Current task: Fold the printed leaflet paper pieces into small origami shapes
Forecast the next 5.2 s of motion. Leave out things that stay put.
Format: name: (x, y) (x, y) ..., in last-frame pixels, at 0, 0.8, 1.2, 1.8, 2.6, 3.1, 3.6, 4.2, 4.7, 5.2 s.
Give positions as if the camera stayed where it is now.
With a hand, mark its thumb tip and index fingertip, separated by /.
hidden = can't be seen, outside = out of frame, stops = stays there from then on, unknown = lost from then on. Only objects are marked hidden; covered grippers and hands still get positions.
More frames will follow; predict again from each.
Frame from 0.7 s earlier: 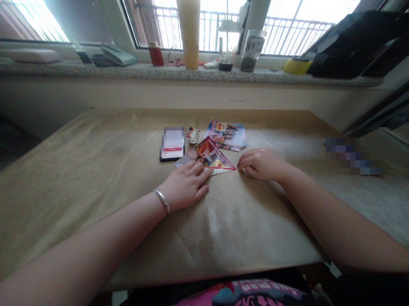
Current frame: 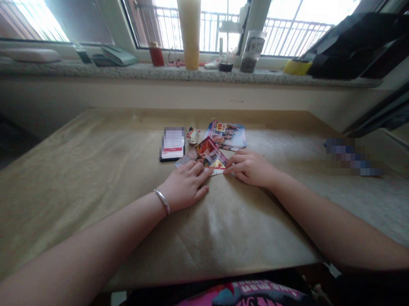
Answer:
left hand: (210, 187)/(214, 171) (209, 187)/(218, 174) (210, 187)/(218, 173) (205, 187)/(214, 177) (196, 182)/(206, 182) (193, 181)/(202, 185) (185, 180)/(198, 188) (192, 183)/(202, 182) (199, 183)/(207, 179) (185, 185)/(196, 188)
right hand: (232, 171)/(223, 175) (228, 173)/(219, 176) (226, 173)/(218, 176) (227, 174)/(219, 177) (228, 175)/(220, 177) (229, 175)/(220, 178) (230, 174)/(221, 177) (225, 179)/(217, 178) (226, 178)/(214, 178) (239, 171)/(228, 176)

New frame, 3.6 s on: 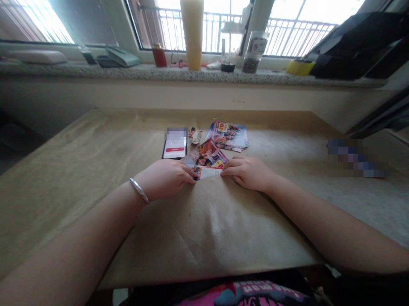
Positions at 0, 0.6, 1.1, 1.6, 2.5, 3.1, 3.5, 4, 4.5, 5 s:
folded printed leaflet square: (208, 160) (209, 160) (208, 159) (209, 161) (210, 160) (223, 166) (223, 170) (219, 163) stops
left hand: (186, 179)/(198, 187) (193, 182)/(203, 181) (200, 182)/(207, 179) (185, 183)/(197, 187) (196, 179)/(203, 170) (201, 180)/(211, 183) (199, 176)/(208, 177) (199, 178)/(210, 171) (202, 186)/(214, 175) (201, 184)/(210, 174)
right hand: (230, 174)/(221, 177) (225, 178)/(217, 177) (227, 177)/(214, 178) (239, 171)/(229, 176) (246, 163)/(240, 166) (235, 160)/(237, 148) (235, 160)/(232, 159) (238, 159)/(231, 154) (235, 163)/(230, 161) (234, 177)/(233, 181)

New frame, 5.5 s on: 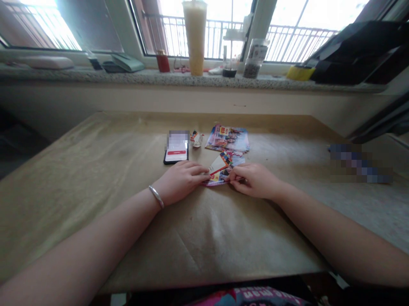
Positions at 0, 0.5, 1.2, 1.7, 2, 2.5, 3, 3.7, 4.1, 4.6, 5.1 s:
left hand: (203, 181)/(211, 178) (204, 186)/(213, 180) (205, 191)/(218, 183) (207, 190)/(218, 181) stops
right hand: (234, 183)/(234, 184) (232, 176)/(233, 178) (236, 174)/(242, 178) (238, 170)/(244, 175) (238, 168)/(244, 172) (239, 166)/(242, 169) (222, 177)/(222, 178) (220, 176)/(225, 176) stops

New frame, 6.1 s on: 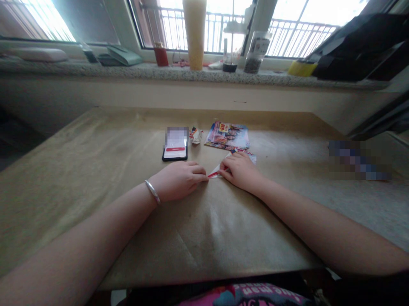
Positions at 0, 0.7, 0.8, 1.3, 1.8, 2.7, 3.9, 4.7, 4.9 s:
right hand: (218, 171)/(223, 172) (216, 171)/(221, 172) (216, 170)/(219, 172) (222, 174)/(215, 178) (221, 177)/(214, 180) (225, 178)/(216, 179) (221, 176)/(213, 177) (233, 176)/(223, 178) (235, 176)/(225, 177)

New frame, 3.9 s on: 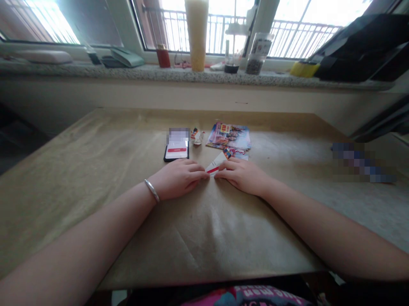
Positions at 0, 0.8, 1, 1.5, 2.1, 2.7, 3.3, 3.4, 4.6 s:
left hand: (200, 180)/(210, 178) (201, 180)/(209, 179) (201, 180)/(209, 180) (199, 179)/(208, 180) (197, 179)/(205, 182) (193, 179)/(203, 182) (191, 180)/(199, 184) stops
right hand: (222, 178)/(214, 178) (235, 178)/(225, 179) (237, 177)/(226, 178) (241, 176)/(235, 179) (247, 174)/(238, 179) (252, 173)/(246, 179) (254, 173)/(248, 180) (254, 173)/(249, 180) (245, 171)/(242, 171)

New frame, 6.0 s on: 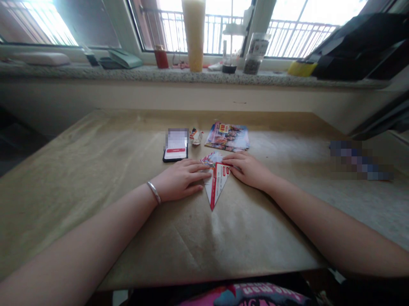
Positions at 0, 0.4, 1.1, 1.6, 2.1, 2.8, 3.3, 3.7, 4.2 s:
left hand: (203, 187)/(213, 176) (203, 187)/(214, 175) (208, 187)/(217, 176) (208, 182)/(211, 164) (202, 169)/(208, 164) (194, 179)/(198, 180) (191, 183)/(193, 180) (192, 177)/(191, 175) (188, 175)/(185, 177)
right hand: (230, 167)/(221, 165) (235, 158)/(230, 169) (229, 183)/(220, 167) (226, 185)/(216, 168) (226, 185)/(216, 169) (233, 185)/(228, 182) (241, 184)/(232, 182) (242, 178)/(231, 176) (238, 174)/(231, 174)

